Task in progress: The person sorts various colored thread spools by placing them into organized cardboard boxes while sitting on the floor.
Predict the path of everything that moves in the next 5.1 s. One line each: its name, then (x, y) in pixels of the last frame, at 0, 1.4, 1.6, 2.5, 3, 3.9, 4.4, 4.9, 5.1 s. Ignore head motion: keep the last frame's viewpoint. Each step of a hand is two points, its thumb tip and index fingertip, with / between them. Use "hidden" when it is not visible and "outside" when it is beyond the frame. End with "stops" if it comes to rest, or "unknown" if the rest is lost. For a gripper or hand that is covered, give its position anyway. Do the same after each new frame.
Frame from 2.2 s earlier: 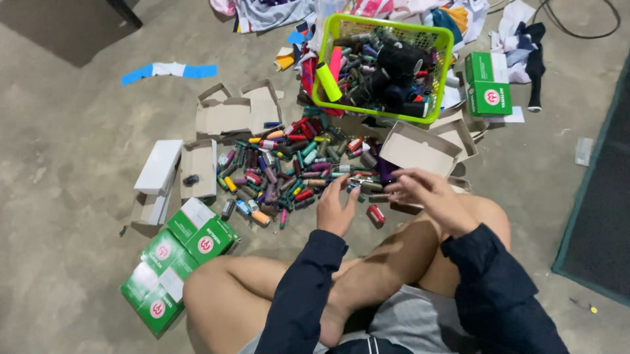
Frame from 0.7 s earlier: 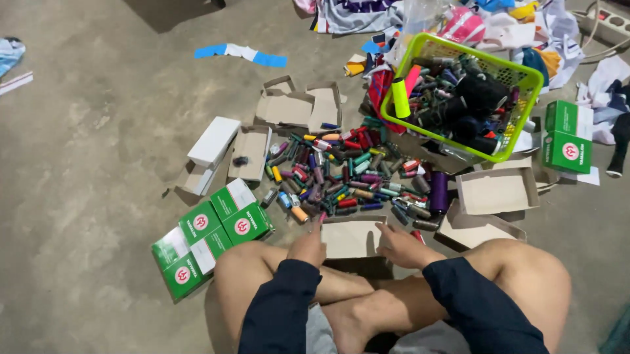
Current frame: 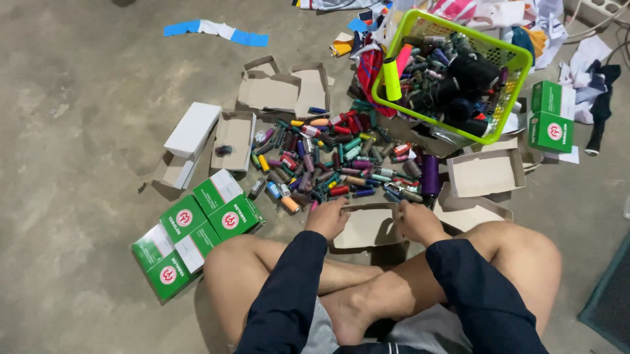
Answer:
maroon thread spool: hidden (417, 156) (417, 156) (415, 153) (399, 179) (378, 210) (411, 178) (403, 186) (386, 199)
left hand: (344, 217)/(345, 205) (408, 171)/(405, 161) (404, 168)/(397, 164) (421, 157)/(415, 150) (355, 177)/(351, 169) (392, 229)/(387, 205) (369, 207)/(374, 209) (335, 196)/(340, 192) (339, 203)/(332, 179)
right hand: (397, 221)/(401, 213) (393, 206)/(395, 199) (390, 202)/(395, 194) (394, 206)/(398, 206) (393, 177)/(391, 180) (391, 211)/(383, 209) (418, 181)/(411, 180) (411, 187)/(406, 177) (394, 204)/(392, 190)

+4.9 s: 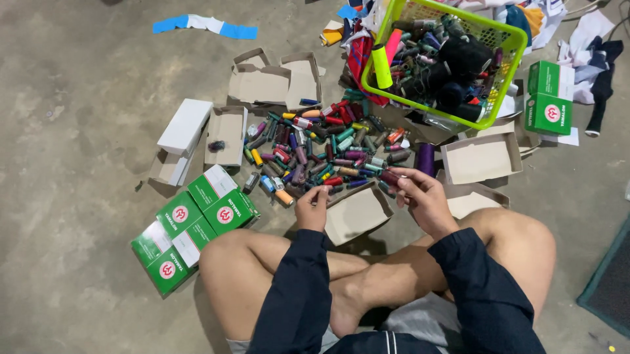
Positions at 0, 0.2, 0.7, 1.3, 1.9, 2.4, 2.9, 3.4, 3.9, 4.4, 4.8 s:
maroon thread spool: (391, 179) (374, 193) (362, 210) (355, 216) (357, 213) (357, 207) (355, 203) (354, 199) (351, 198) stops
red-handled thread snips: hidden hidden hidden hidden hidden hidden hidden (394, 168) (396, 166) (397, 152) (373, 183)
left hand: (326, 191)/(331, 187) (329, 198)/(321, 174) (358, 203)/(370, 193) (352, 205)/(354, 210) (347, 204)/(347, 207) (356, 212)/(353, 205) (354, 209)/(353, 198) stops
right hand: (398, 180)/(393, 170) (382, 198)/(380, 184) (366, 213)/(361, 200) (364, 221)/(360, 210) (366, 218)/(362, 208) (363, 211)/(362, 199) (374, 207)/(366, 186) (402, 171)/(402, 167) (402, 175)/(406, 173) (406, 161)/(401, 164) (369, 181)/(378, 193)

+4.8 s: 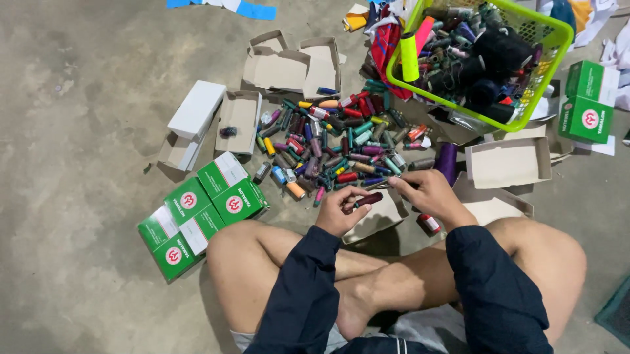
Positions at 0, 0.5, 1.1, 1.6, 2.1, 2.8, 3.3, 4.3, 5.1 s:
maroon thread spool: (368, 200) (368, 201) (368, 204) (366, 205) (368, 204) (363, 205) (366, 199) (364, 201) (341, 214)
red-handled thread snips: (396, 182) (394, 189) (394, 190) (392, 191) (393, 190) (406, 170) (416, 162) (422, 144) (422, 144)
left hand: (368, 206)/(367, 194) (366, 208)/(367, 194) (368, 213)/(369, 199) (367, 212)/(366, 200) (366, 212)/(367, 199) (362, 208)/(365, 196) (361, 203)/(363, 186) (358, 199)/(361, 184) (336, 177)/(340, 164)
right hand: (392, 179)/(400, 193) (386, 186)/(397, 190) (384, 191)/(398, 196) (380, 192)/(392, 198) (379, 195)/(391, 198) (395, 171)/(404, 181) (417, 166)/(424, 155) (364, 205)/(358, 196) (344, 226)/(343, 207)

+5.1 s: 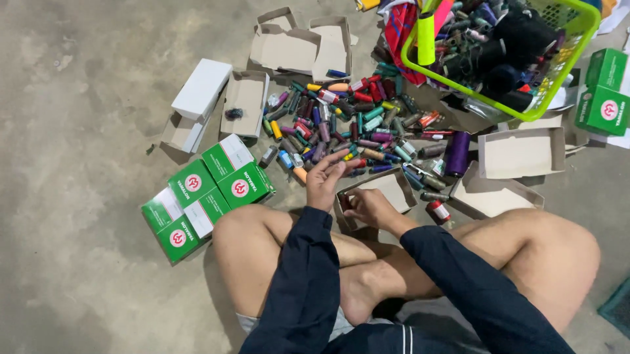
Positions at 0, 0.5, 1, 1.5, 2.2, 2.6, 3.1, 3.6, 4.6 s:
left hand: (344, 163)/(349, 149) (353, 168)/(356, 153) (355, 174)/(347, 144) (363, 173)/(366, 152) (381, 186)/(380, 174) (357, 168)/(364, 150) (333, 157)/(351, 144) (328, 154)/(346, 141) (354, 162)/(363, 164)
right hand: (348, 214)/(348, 195) (357, 189)/(356, 174) (356, 180)/(355, 166) (389, 152)/(381, 152) (399, 147)/(388, 154) (378, 158)/(374, 157) (362, 167)/(362, 159) (373, 160)/(373, 159) (394, 164)/(389, 173)

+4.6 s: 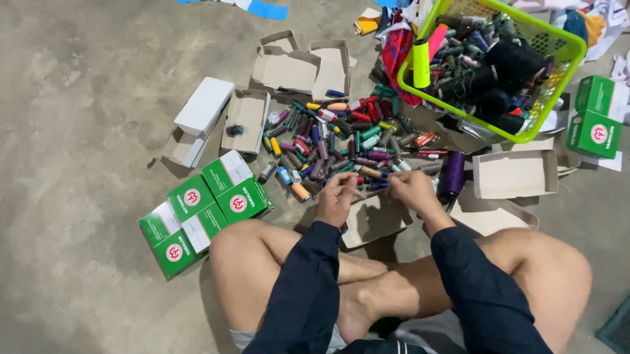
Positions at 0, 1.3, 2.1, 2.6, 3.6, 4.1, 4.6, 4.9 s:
left hand: (351, 179)/(361, 181) (348, 238)/(349, 232) (342, 215)/(328, 203) (343, 212)/(325, 200) (331, 199)/(326, 203) (329, 196)/(323, 196) (325, 184)/(322, 174) (324, 180)/(321, 176)
right hand: (391, 181)/(387, 190) (395, 272)/(389, 262) (405, 234)/(407, 218) (396, 223)/(407, 209) (416, 217)/(417, 200) (410, 217)/(415, 204) (406, 214)/(412, 199) (405, 211)/(409, 195)

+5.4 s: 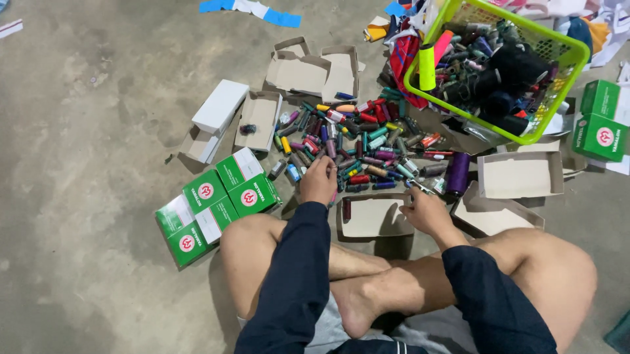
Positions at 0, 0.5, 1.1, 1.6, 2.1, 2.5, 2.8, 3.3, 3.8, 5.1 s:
left hand: (334, 168)/(332, 170) (384, 157)/(384, 150) (332, 179)/(327, 169) (335, 164)/(334, 163) (332, 158)/(324, 141) (333, 166)/(325, 148) (328, 177)/(322, 166) (339, 187)/(332, 194) (340, 188)/(334, 188) (418, 192)/(403, 162)
right hand: (402, 210)/(406, 196) (383, 181)/(388, 151) (402, 168)/(414, 143) (383, 182)/(380, 171) (394, 172)/(395, 157) (395, 173)/(401, 152) (393, 176)/(396, 158) (406, 180)/(389, 162) (395, 177)/(388, 165) (438, 164)/(403, 149)

